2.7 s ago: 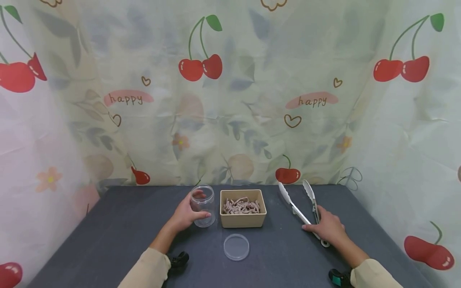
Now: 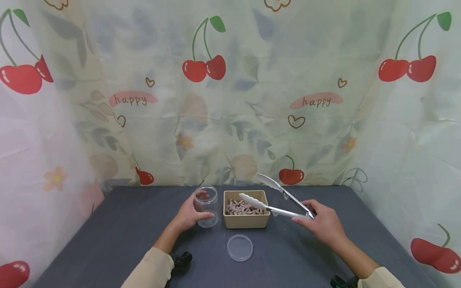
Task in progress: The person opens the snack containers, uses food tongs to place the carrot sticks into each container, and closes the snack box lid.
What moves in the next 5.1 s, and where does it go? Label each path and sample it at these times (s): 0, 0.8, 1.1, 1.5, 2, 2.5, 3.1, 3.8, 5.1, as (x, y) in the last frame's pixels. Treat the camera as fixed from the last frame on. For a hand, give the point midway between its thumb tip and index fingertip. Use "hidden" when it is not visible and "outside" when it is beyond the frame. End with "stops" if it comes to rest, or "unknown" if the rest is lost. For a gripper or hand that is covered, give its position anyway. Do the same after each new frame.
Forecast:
metal food tongs with white tips: (282, 202) (276, 202) (277, 200) (279, 197) (279, 194) (274, 194) (279, 193) (281, 191) (276, 194)
right hand: (294, 209) (293, 203) (294, 199) (296, 194) (293, 191) (288, 190) (296, 183) (295, 178) (281, 187)

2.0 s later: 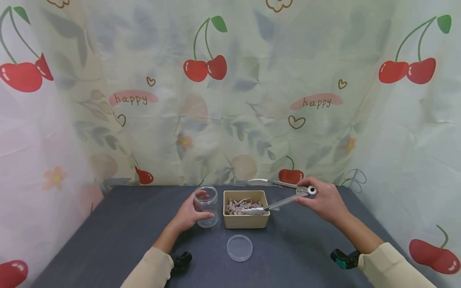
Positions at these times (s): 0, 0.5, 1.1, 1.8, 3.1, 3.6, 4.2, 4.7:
metal food tongs with white tips: (279, 194) (275, 194) (280, 193) (281, 192) (276, 195) (269, 193) (264, 193) (264, 195)
right hand: (293, 191) (288, 190) (296, 184) (296, 179) (281, 187) (273, 182) (270, 180) (267, 187)

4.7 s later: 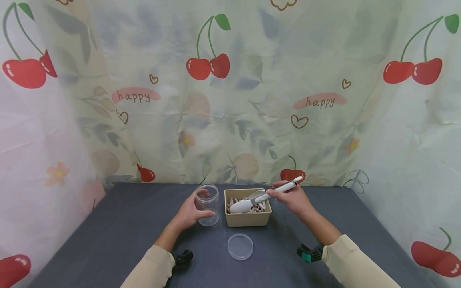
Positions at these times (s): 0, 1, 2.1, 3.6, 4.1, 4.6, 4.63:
metal food tongs with white tips: (265, 194) (276, 190) (274, 195) (272, 196) (270, 196) stops
right hand: (269, 187) (277, 182) (274, 189) (273, 189) (269, 190) stops

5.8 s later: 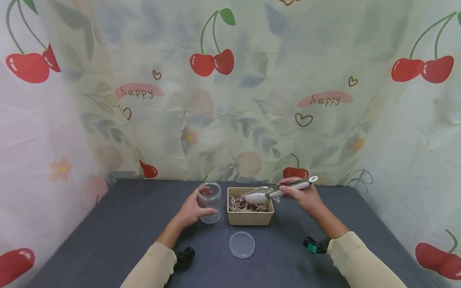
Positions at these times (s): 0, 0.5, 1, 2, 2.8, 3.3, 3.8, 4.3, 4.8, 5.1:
metal food tongs with white tips: (278, 190) (281, 186) (282, 181) (279, 180) (270, 171) (258, 165) (246, 167) (245, 175) stops
bunch of pale pinkish snack sticks: (251, 199) (249, 194) (249, 188) (247, 187) (238, 178) (225, 172) (214, 173) (213, 180) (211, 183) (212, 185)
right hand: (277, 184) (279, 180) (281, 175) (278, 174) (271, 166) (259, 160) (248, 163) (247, 169) (246, 172) (248, 173)

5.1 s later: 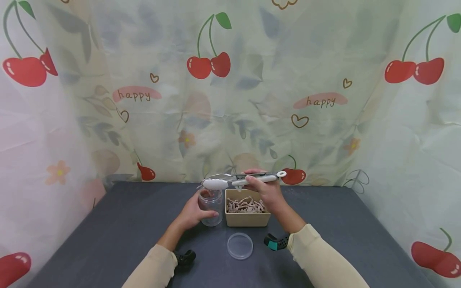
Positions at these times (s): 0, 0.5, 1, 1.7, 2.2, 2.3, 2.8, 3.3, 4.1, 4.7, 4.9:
metal food tongs with white tips: (243, 179) (243, 182) (242, 182) (247, 180) (261, 178) (264, 179) (276, 189) (277, 195) (274, 192) (270, 193) (270, 191)
bunch of pale pinkish snack sticks: (210, 186) (210, 192) (209, 193) (211, 219) stops
right hand: (245, 174) (245, 177) (245, 177) (249, 174) (263, 173) (266, 174) (276, 183) (278, 188) (273, 185) (270, 186) (269, 184)

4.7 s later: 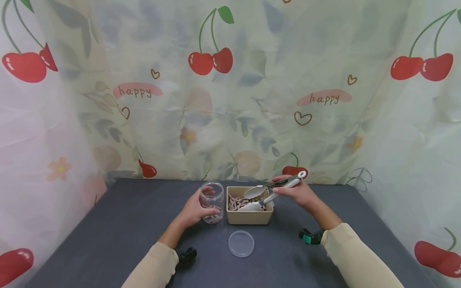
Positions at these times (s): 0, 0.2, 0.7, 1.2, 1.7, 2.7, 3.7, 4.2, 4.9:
metal food tongs with white tips: (272, 191) (272, 189) (265, 190) (262, 193) (262, 198) (261, 194) (268, 191) (274, 188) (278, 182)
bunch of pale pinkish snack sticks: hidden hidden hidden hidden hidden (238, 200) (241, 198) (244, 195) (246, 188)
right hand: (272, 184) (271, 182) (266, 183) (261, 188) (262, 192) (260, 188) (268, 184) (274, 181) (279, 174)

